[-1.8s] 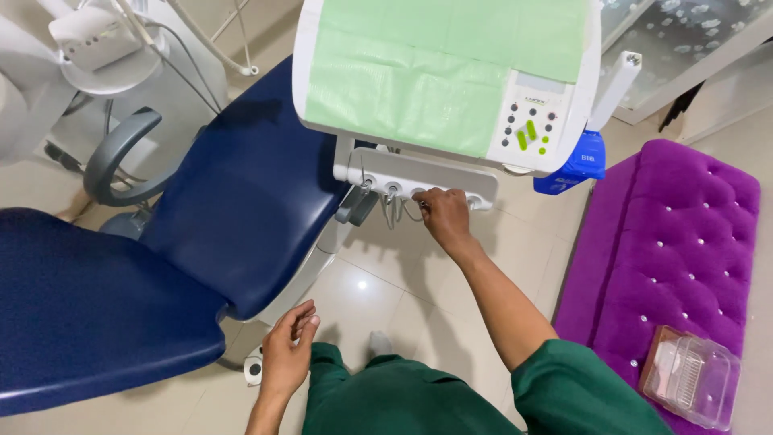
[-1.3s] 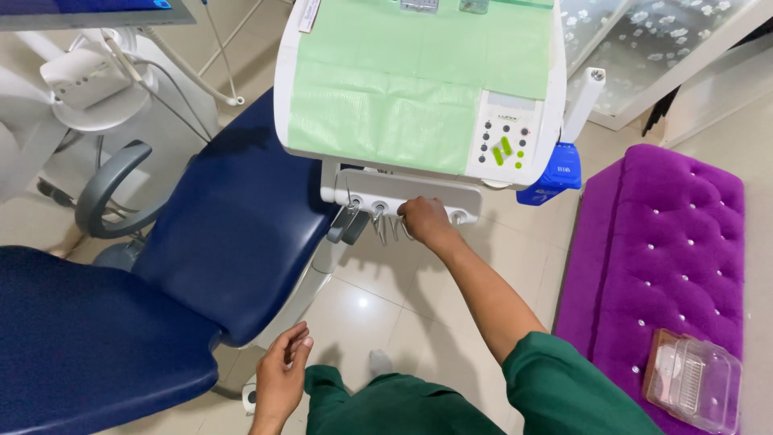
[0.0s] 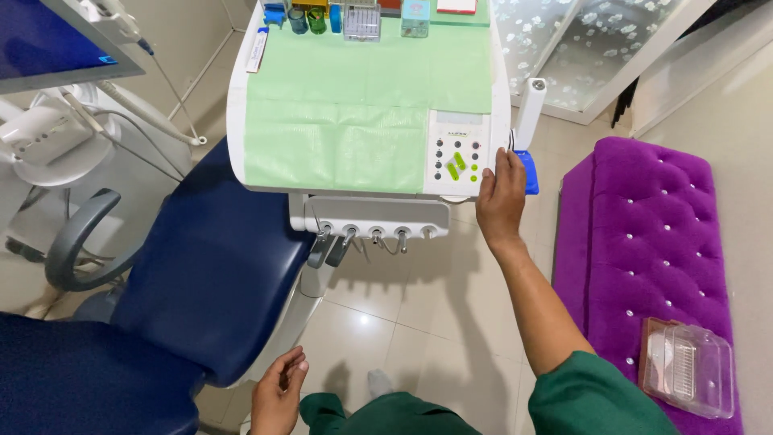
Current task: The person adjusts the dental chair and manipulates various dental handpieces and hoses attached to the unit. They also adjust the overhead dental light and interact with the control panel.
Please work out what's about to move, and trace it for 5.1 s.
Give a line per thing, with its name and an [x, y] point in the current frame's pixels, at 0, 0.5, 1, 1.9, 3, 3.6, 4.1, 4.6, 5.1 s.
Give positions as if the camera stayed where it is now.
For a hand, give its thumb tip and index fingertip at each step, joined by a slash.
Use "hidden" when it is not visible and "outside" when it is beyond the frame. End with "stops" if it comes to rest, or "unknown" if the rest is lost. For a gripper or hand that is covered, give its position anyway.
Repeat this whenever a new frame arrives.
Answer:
left hand: [303, 365]/[299, 350] [305, 364]/[301, 348] [304, 365]/[300, 349] [306, 359]/[302, 349] [256, 356]/[249, 342] [251, 349]/[249, 334] [298, 320]/[295, 305] [408, 212]/[403, 192] [447, 204]/[449, 174]
right hand: [487, 171]/[500, 150] [487, 173]/[490, 154] [475, 182]/[473, 168] [454, 203]/[478, 176] [256, 243]/[244, 203] [259, 221]/[238, 177] [327, 195]/[329, 150] [442, 192]/[464, 158] [461, 207]/[479, 174]

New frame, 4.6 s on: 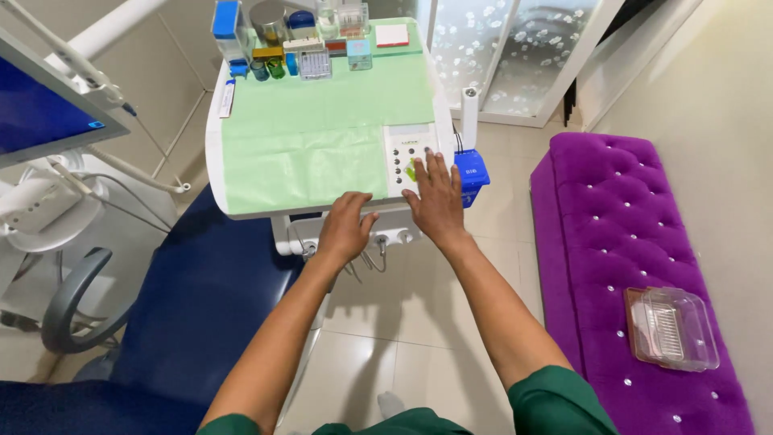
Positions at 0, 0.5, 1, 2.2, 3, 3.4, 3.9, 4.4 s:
left hand: [375, 215]/[369, 197] [413, 203]/[409, 175] [411, 202]/[405, 175] [405, 205]/[403, 174] [406, 206]/[404, 175] [408, 206]/[406, 175] [407, 204]/[407, 174] [403, 195]/[405, 176]
right hand: [404, 193]/[418, 159] [424, 204]/[435, 171] [423, 205]/[433, 172] [421, 203]/[430, 171] [422, 202]/[433, 170] [426, 203]/[435, 173] [426, 201]/[437, 174] [426, 203]/[440, 180]

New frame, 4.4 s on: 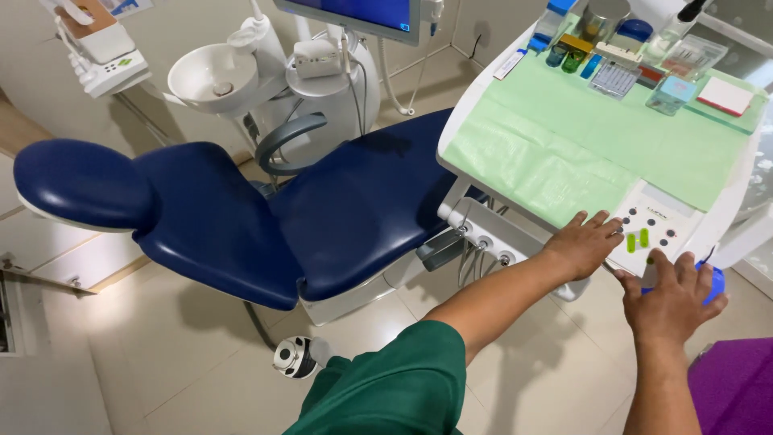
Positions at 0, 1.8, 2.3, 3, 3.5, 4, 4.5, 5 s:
right hand: [617, 274]/[654, 265] [603, 266]/[647, 253] [623, 274]/[671, 251] stops

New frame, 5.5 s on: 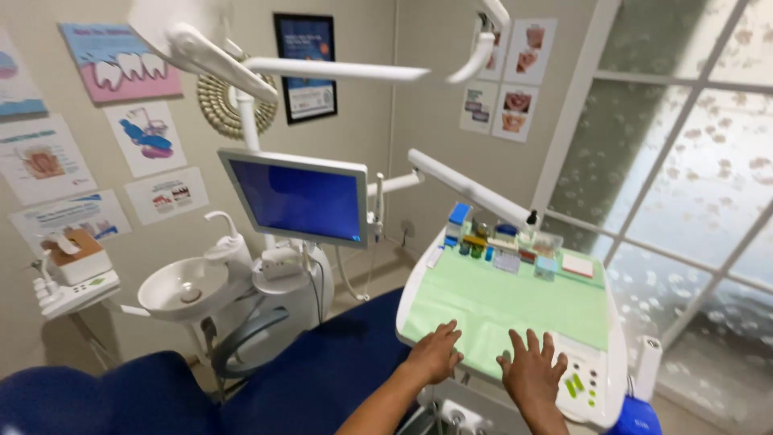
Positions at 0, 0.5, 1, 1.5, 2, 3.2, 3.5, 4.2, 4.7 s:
white overhead dental light: [184, 30] [184, 30] [184, 30] outside [308, 24] [428, 102] [438, 114] [445, 124] [449, 121]
left hand: [459, 356]/[458, 331] [353, 268]/[345, 243] [211, 143]/[188, 119] [209, 99]/[166, 72] [309, 84]/[241, 28] [425, 166]/[389, 102] [431, 184]/[402, 123] [440, 189]/[412, 130] [436, 190]/[413, 131]
right hand: [501, 361]/[515, 332] [366, 277]/[372, 247] [224, 107]/[233, 53] [270, 88]/[281, 61] [401, 89]/[408, 88] [505, 135]/[502, 142] [511, 149]/[508, 152] [520, 159]/[515, 159] [517, 168]/[524, 151]

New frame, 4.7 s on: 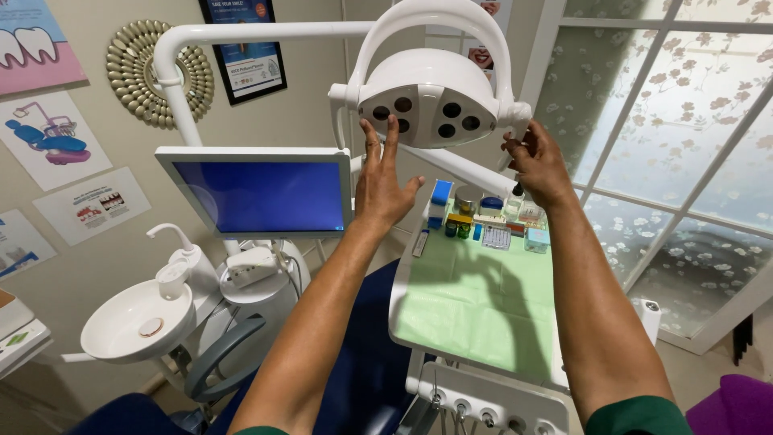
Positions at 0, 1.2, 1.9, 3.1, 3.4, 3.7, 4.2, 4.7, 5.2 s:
left hand: [422, 179]/[390, 115] [493, 422]/[491, 376] outside/[448, 430] [556, 428]/[559, 391] [551, 419]/[560, 384] [555, 419]/[561, 386] [556, 420]/[561, 388] [551, 420]/[557, 389] [550, 417]/[560, 387]
right hand: [509, 143]/[513, 122] [588, 416]/[609, 392] [577, 414]/[608, 365] [584, 418]/[606, 379] [595, 429]/[609, 391] [591, 424]/[607, 385] [591, 415]/[603, 381] [592, 419]/[603, 385] [594, 416]/[603, 389]

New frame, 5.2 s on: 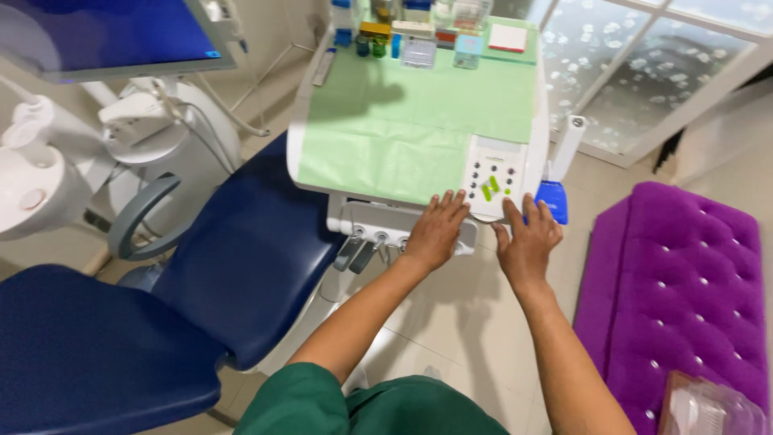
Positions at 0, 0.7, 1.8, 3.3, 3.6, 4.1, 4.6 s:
green paper tray liner: [411, 123] [411, 123] [411, 123] [411, 123] [412, 107] [408, 116] [404, 120]
left hand: [456, 233]/[468, 205] [459, 234]/[468, 206] [458, 236]/[467, 207] [457, 229]/[464, 206] [466, 209]/[465, 198] [501, 133]/[500, 102] [491, 120]/[485, 100]
right hand: [495, 226]/[506, 202] [497, 225]/[509, 207] [495, 227]/[506, 208] [523, 151]/[529, 129] [527, 132]/[526, 126] [508, 98]/[508, 95] [529, 155]/[517, 133]

